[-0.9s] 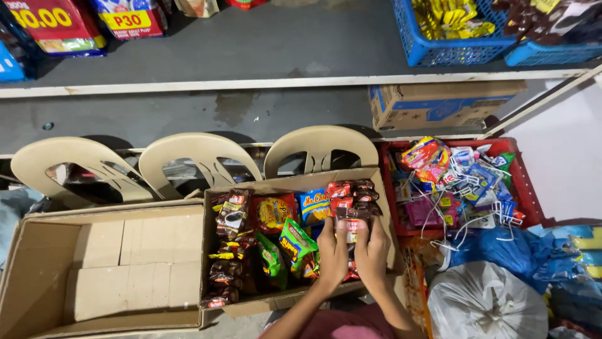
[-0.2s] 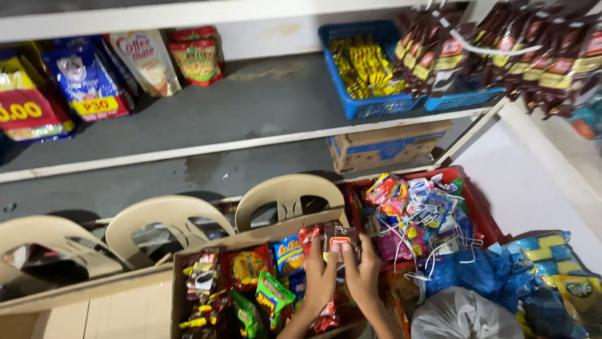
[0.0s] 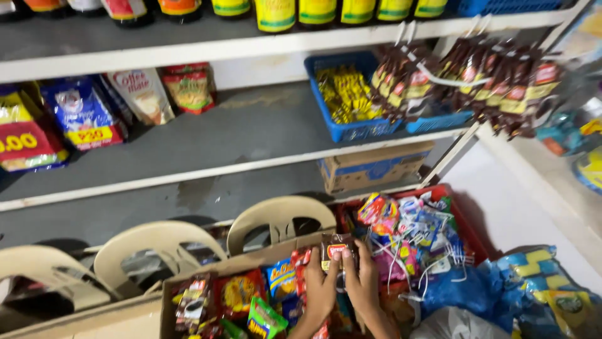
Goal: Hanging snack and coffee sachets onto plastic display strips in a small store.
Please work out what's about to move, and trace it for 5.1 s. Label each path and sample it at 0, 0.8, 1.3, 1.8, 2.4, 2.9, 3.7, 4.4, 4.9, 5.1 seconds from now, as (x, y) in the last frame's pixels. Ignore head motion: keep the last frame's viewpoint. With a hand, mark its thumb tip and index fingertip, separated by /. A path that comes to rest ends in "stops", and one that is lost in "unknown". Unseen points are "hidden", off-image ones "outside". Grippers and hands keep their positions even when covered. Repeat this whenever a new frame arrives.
brown Great Taste coffee sachet bunch: (338, 255) (462, 143) (475, 123) (473, 121) (425, 107) (416, 97) (419, 107) stops
left hand: (338, 254)/(333, 252) (457, 124)/(440, 120) (477, 99)/(455, 84) (475, 99)/(457, 81) (423, 98)/(402, 90) (417, 94)/(392, 89) (404, 129)/(382, 112) (326, 237)/(323, 230) (301, 317)/(299, 314) (302, 317)/(295, 309)
right hand: (347, 251)/(349, 240) (481, 126)/(460, 138) (498, 95)/(477, 101) (492, 91)/(469, 100) (436, 87)/(433, 89) (428, 80)/(428, 83) (423, 116)/(427, 107) (343, 235)/(345, 228) (336, 272)/(328, 264) (328, 268)/(324, 258)

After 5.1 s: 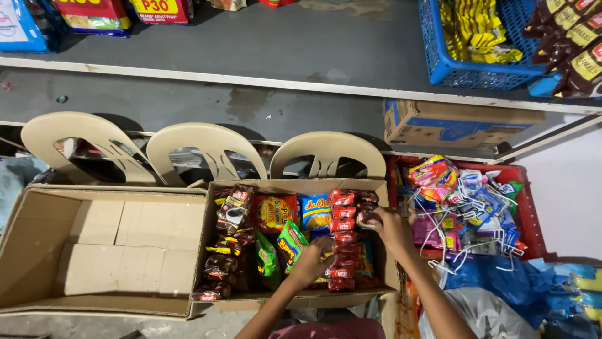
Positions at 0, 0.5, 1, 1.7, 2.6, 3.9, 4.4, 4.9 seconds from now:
brown Great Taste coffee sachet bunch: (368, 218) (359, 234) (372, 232) (388, 242) (520, 236) outside outside outside
left hand: (338, 257)/(333, 248) (366, 260)/(357, 230) (374, 250)/(360, 231) (392, 238)/(373, 224) (533, 221)/(516, 201) outside outside outside
right hand: (374, 222)/(373, 211) (380, 229)/(378, 213) (384, 227)/(378, 222) (406, 235)/(393, 226) (544, 226)/(533, 217) outside outside outside

